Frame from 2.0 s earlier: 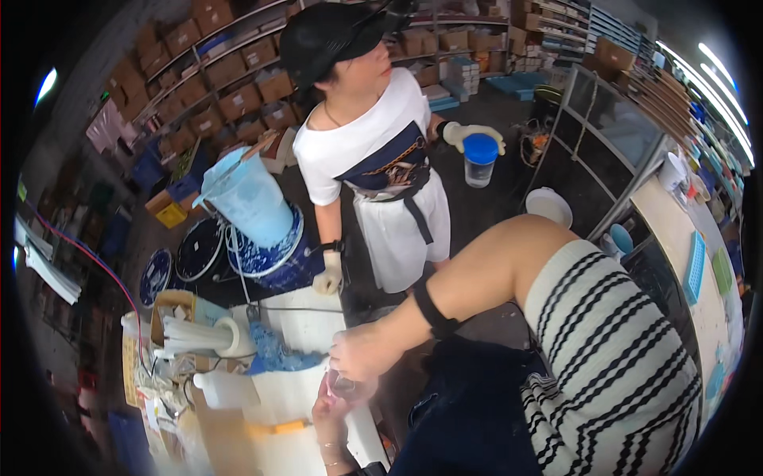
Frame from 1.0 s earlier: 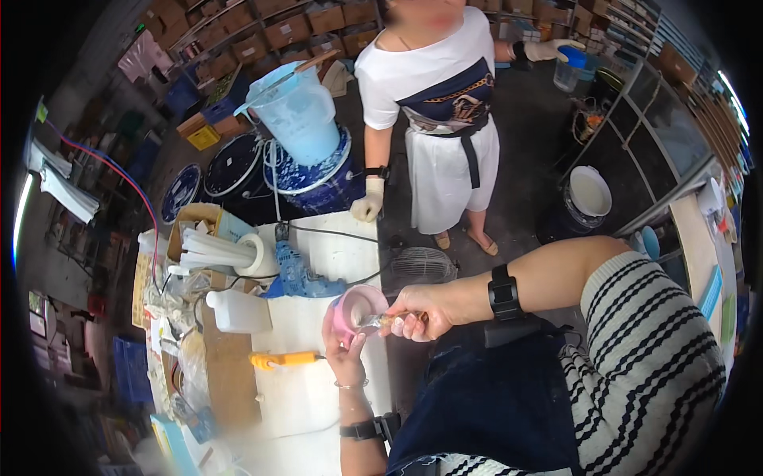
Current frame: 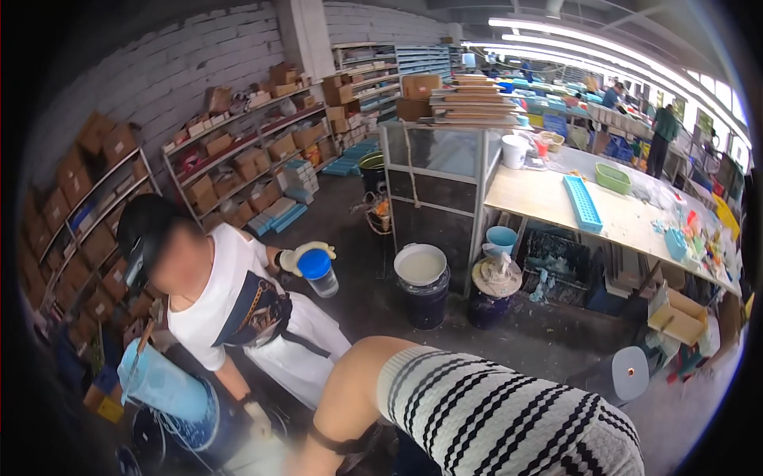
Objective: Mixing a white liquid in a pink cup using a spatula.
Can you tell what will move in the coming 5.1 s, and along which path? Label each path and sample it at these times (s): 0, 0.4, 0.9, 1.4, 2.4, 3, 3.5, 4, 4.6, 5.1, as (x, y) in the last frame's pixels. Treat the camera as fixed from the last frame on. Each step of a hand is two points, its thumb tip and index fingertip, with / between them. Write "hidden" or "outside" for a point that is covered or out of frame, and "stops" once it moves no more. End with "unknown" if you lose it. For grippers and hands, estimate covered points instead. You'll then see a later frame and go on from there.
right hand: outside (322, 473)/(317, 468) outside outside outside/(327, 475) (331, 475)/(327, 470) (332, 469)/(330, 467) outside/(343, 466) outside outside

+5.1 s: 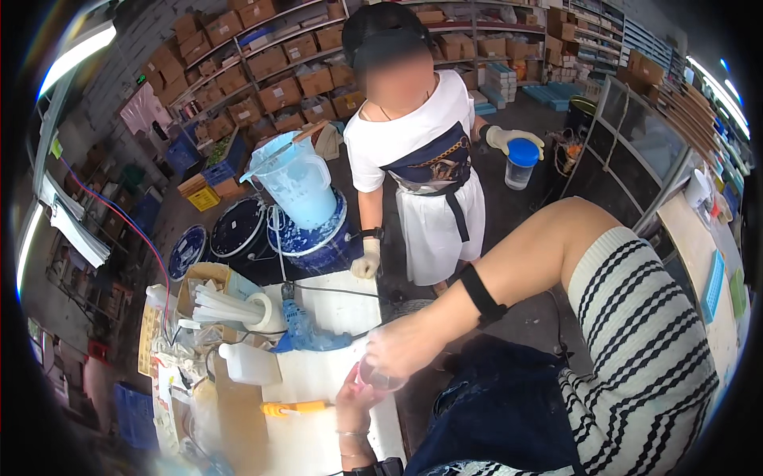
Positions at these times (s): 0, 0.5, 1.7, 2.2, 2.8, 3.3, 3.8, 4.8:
pink cup: (377, 378) (377, 365) (385, 374) (365, 359) (369, 365) (382, 363) (358, 359) (355, 367)
metal spatula with wooden handle: (368, 370) (376, 351) (376, 355) (391, 352) (388, 360) (369, 350) (388, 349) (374, 344)
left hand: (371, 388)/(364, 388) (372, 382)/(354, 364) (373, 385)/(365, 387) (371, 375)/(346, 359) (366, 384)/(353, 370) (370, 376)/(361, 377) (357, 376)/(345, 385) (348, 380)/(336, 367)
right hand: (397, 367)/(394, 360) (406, 336)/(406, 331) (396, 347)/(396, 341) (410, 348)/(426, 350) (396, 354)/(413, 365) (388, 341)/(382, 331) (399, 339)/(412, 344) (402, 334)/(404, 335)

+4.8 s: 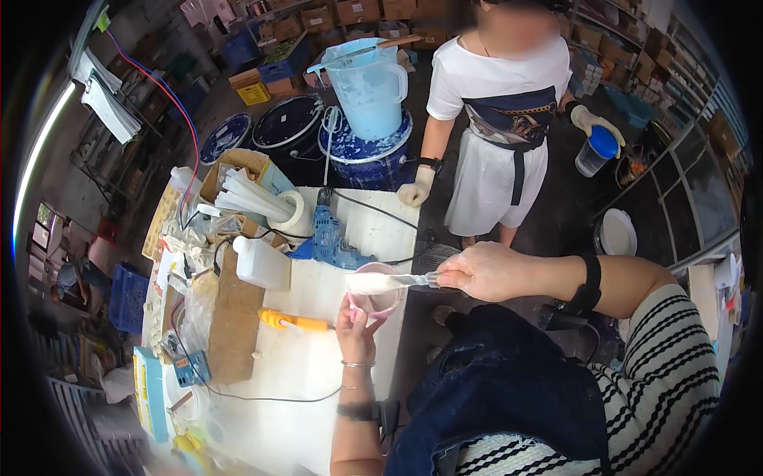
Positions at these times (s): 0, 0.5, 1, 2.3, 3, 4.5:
pink cup: (373, 297) (390, 293) (390, 287) (378, 299) (376, 291) (370, 288)
left hand: (363, 310)/(353, 292) (371, 310)/(366, 308) (378, 305)/(364, 311) (364, 316)/(364, 305) (361, 309)/(361, 300) (354, 302)/(356, 306)
right hand: (445, 279)/(443, 280) (445, 291)/(439, 279) (436, 269)/(440, 263) (456, 273)/(453, 283) (461, 274)/(447, 267) (431, 289)/(431, 287)

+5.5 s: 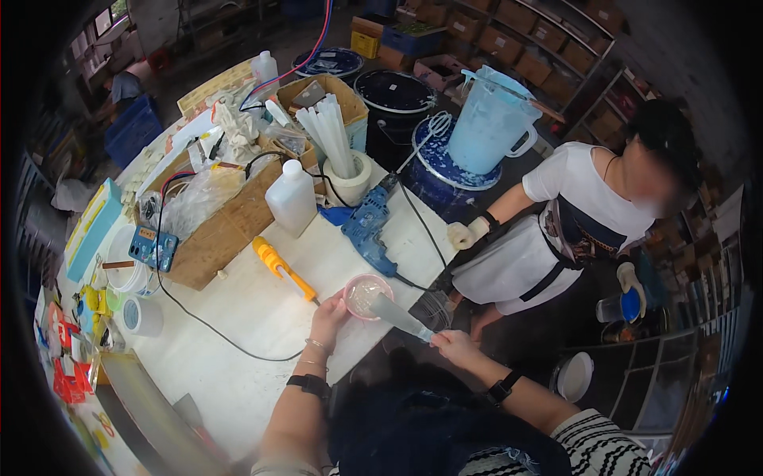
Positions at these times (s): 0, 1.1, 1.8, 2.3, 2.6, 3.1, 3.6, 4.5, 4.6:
metal spatula with wooden handle: (411, 325) (395, 298) (402, 290) (394, 325) (396, 320) (387, 294) (403, 317) (391, 309) hidden
left hand: (343, 300)/(348, 305) (347, 297)/(349, 304) (371, 310)/(356, 312) (372, 322)/(358, 294) (352, 311)/(346, 290) (355, 310)/(354, 306) (362, 314)/(355, 309) (349, 300)/(344, 305) (357, 303)/(354, 302)
right hand: (432, 337)/(433, 344) (432, 296)/(417, 279) (427, 304)/(428, 301) (407, 326)/(399, 341) (408, 321)/(399, 336) (407, 306)/(408, 296) (414, 322)/(420, 332) (411, 331)/(414, 326) (400, 317)/(404, 311)

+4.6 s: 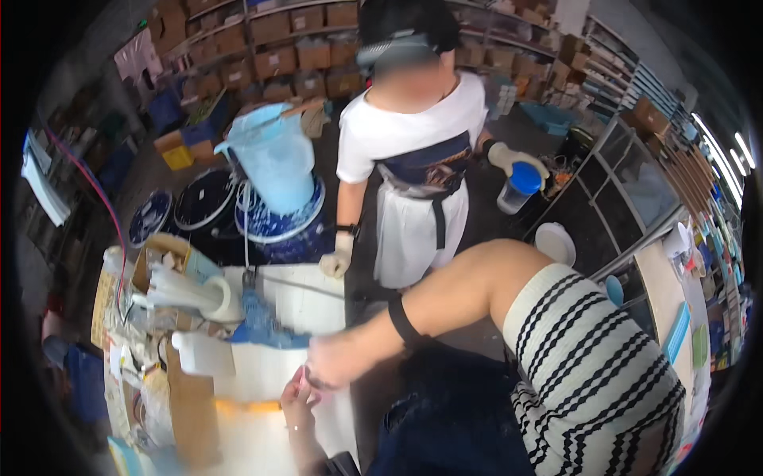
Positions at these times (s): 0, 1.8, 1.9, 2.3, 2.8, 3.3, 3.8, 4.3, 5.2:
pink cup: (314, 378) (329, 373) (330, 373) (330, 373) (331, 372) (331, 370) (330, 370) (331, 369) (324, 372)
left hand: (308, 381)/(307, 380) (319, 389)/(325, 390) (319, 389)/(326, 390) (317, 388)/(324, 389) (318, 388)/(324, 389) (319, 386)/(327, 388) (319, 386)/(326, 388) (318, 387)/(324, 388) (312, 388)/(319, 391)
right hand: (336, 371)/(334, 364) (380, 343)/(389, 359) (380, 343)/(389, 359) (383, 346)/(398, 357) (386, 349)/(385, 351) (384, 348)/(381, 350) (383, 351)/(377, 351) (385, 361)/(380, 353) (389, 368)/(368, 362)

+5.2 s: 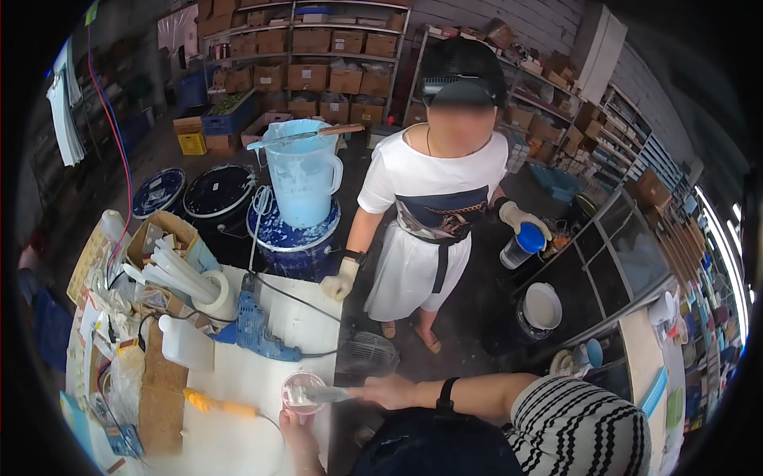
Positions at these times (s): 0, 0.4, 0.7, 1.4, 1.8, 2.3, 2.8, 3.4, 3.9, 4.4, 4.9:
metal spatula with wooden handle: (330, 394) (337, 394) (337, 393) (337, 392) (352, 389) (343, 393) (331, 396) (365, 387) (345, 377) (347, 377) (323, 393)
right hand: (369, 400)/(349, 391) (374, 399)/(354, 392) (375, 397)/(353, 391) (379, 394)/(355, 390) (398, 390)/(377, 386) (368, 401)/(363, 393) (354, 397)/(359, 405) (390, 384)/(398, 384) (377, 376)/(380, 370) (374, 383)/(375, 373) (353, 392)/(348, 382)

